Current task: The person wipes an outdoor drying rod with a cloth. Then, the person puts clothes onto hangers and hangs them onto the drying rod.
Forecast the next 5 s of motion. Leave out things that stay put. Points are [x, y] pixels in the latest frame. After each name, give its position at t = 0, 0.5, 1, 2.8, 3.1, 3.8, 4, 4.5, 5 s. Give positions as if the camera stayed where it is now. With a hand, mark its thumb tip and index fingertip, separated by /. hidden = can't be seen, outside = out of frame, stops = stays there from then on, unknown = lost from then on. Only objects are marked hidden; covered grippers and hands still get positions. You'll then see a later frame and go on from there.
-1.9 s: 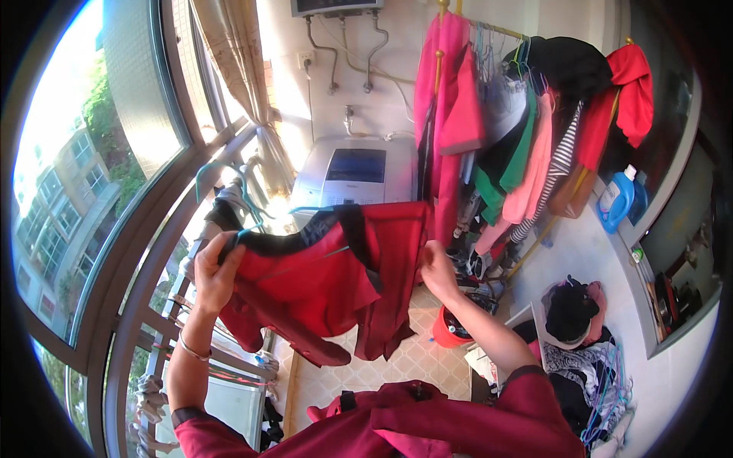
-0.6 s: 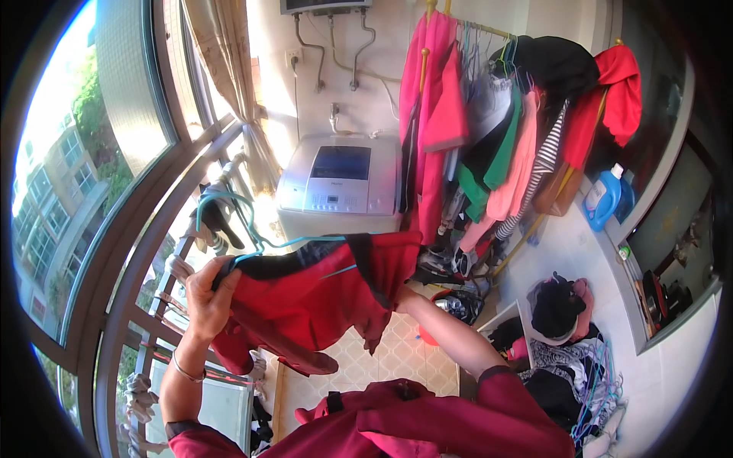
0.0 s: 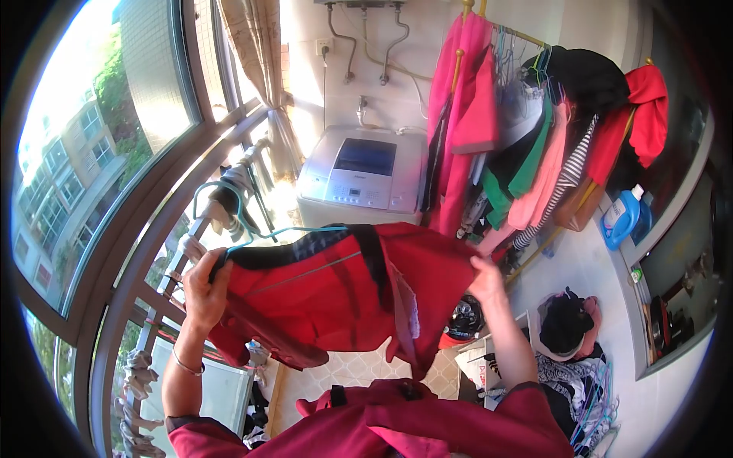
red short-sleeved shirt with black collar: [334, 295] [330, 301] [332, 301] hidden hidden hidden hidden [84, 380] [104, 371]
thin teal hanger: [273, 244] [311, 255] [310, 246] hidden hidden hidden hidden [63, 370] [75, 353]
left hand: [228, 264]/[229, 253] [264, 272]/[266, 260] [268, 268]/[269, 254] unknown
right hand: [472, 261]/[466, 241] [449, 258]/[448, 241] [386, 239]/[392, 235] unknown

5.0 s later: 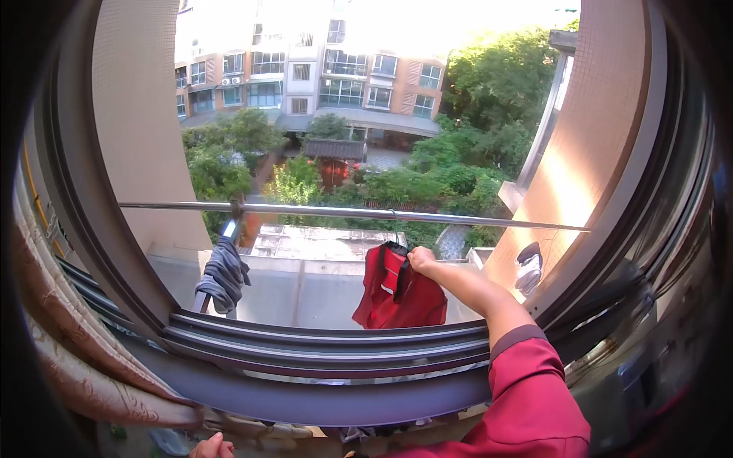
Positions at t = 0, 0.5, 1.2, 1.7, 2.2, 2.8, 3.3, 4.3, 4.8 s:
red short-sleeved shirt with black collar: [399, 292] [384, 279] [424, 271] [424, 271] [424, 271] [424, 271] hidden hidden hidden
sliding window pane: [664, 172] [664, 172] [674, 219] [677, 250] [669, 224] [655, 209] [655, 195] [668, 282] [668, 282]
left hand: [224, 444]/[217, 436] [253, 450]/[251, 444] unknown

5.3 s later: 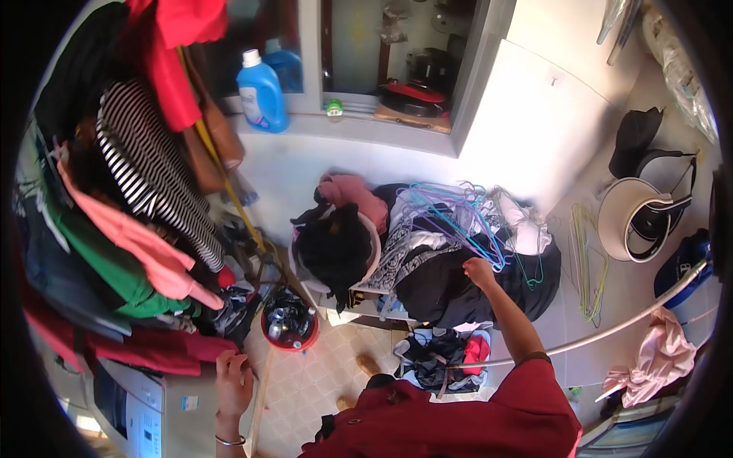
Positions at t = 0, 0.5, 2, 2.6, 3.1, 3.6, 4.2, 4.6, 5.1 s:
black T-shirt with brown trim: [336, 246] [340, 241] [254, 321] [167, 387] [186, 402] outside outside outside outside
purple hanger: [458, 223] [446, 222] [172, 200] hidden [44, 224] [141, 357] [145, 420] [160, 445] [167, 456]
left hand: [247, 372]/[244, 359] [319, 250]/[320, 235] [196, 391]/[206, 376] outside/[209, 454] outside unknown
right hand: [466, 265]/[464, 266] [480, 223]/[481, 226] [241, 267]/[232, 262] [109, 446]/[93, 420] [89, 363]/[78, 337] [200, 454]/[188, 446] outside outside outside

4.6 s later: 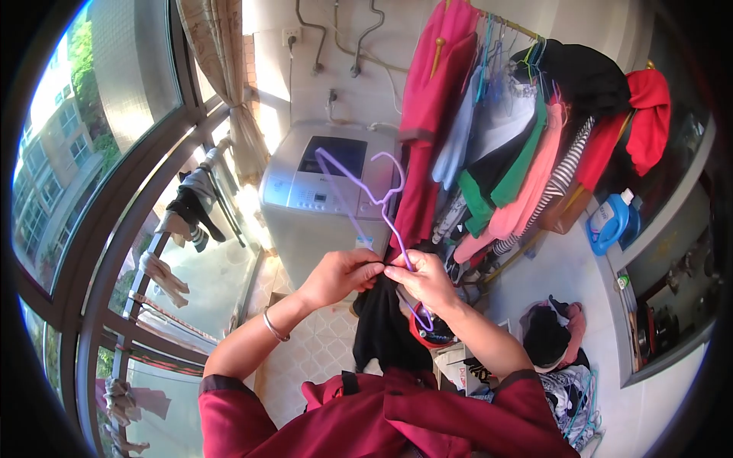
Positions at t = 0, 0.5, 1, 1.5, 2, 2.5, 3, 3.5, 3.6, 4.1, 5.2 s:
black T-shirt with brown trim: [387, 321] [370, 307] [362, 294] [384, 307] [332, 292] [343, 298] [371, 293] [403, 268] [411, 268] [408, 296] hidden
purple hanger: [378, 223] [372, 231] [390, 210] [379, 211] [454, 275] [427, 265] [426, 221] [397, 210] [384, 221] [399, 204] hidden
left hand: [381, 267]/[382, 264] [371, 260]/[381, 256] [347, 271]/[358, 268] [378, 254]/[377, 263] [334, 237]/[344, 241] [383, 254]/[381, 248] [345, 225]/[338, 219] [327, 214]/[304, 225] [330, 223]/[301, 222] [351, 221]/[324, 237] outside/[139, 442]
right hand: [388, 270]/[390, 272] [396, 273]/[397, 277] [403, 253]/[406, 259] [408, 249]/[410, 254] [507, 289]/[499, 274] [474, 255]/[470, 240] [401, 322]/[408, 310] [507, 272]/[527, 257] [517, 267]/[536, 253] [500, 236]/[506, 228] unknown

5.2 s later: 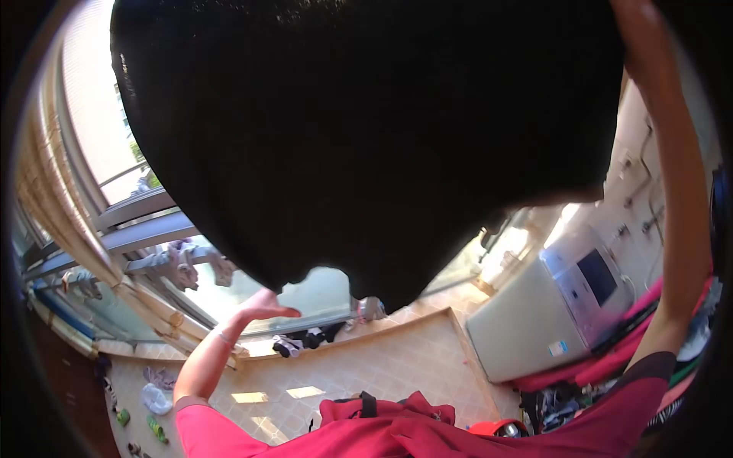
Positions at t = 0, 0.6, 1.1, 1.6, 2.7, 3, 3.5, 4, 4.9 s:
black T-shirt with brown trim: [366, 132] [312, 80] [295, 65] [285, 153] hidden hidden hidden hidden hidden

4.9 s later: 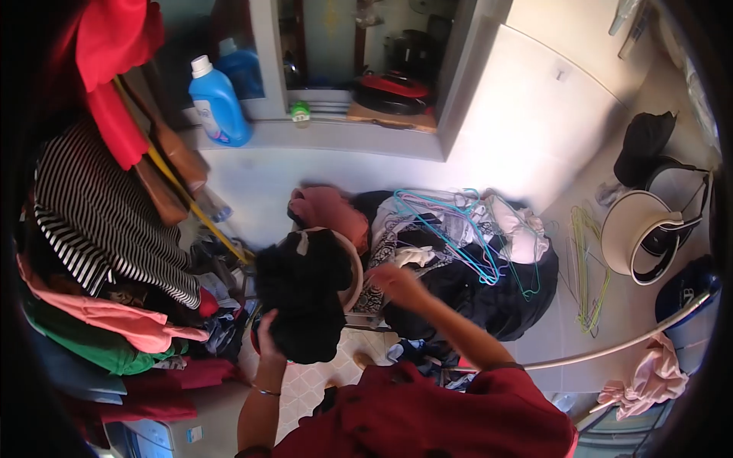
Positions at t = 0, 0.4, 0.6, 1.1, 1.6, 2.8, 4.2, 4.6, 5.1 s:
black elastic-waist pants: [300, 295] [227, 290] [220, 309] [223, 361] outside outside outside outside outside
turquoise plastic hanger: [449, 231] [451, 231] [452, 229] [462, 174] [173, 412] [170, 414] hidden outside hidden
left hand: [272, 310]/[287, 300] [195, 313]/[204, 285] [187, 344]/[188, 316] [218, 399]/[205, 361] outside unknown
right hand: [376, 287]/[372, 277] [479, 236]/[481, 236] [480, 228]/[482, 229] [467, 211]/[466, 207] outside [167, 453]/[156, 444] [126, 412]/[121, 415] [95, 398]/[91, 408] unknown

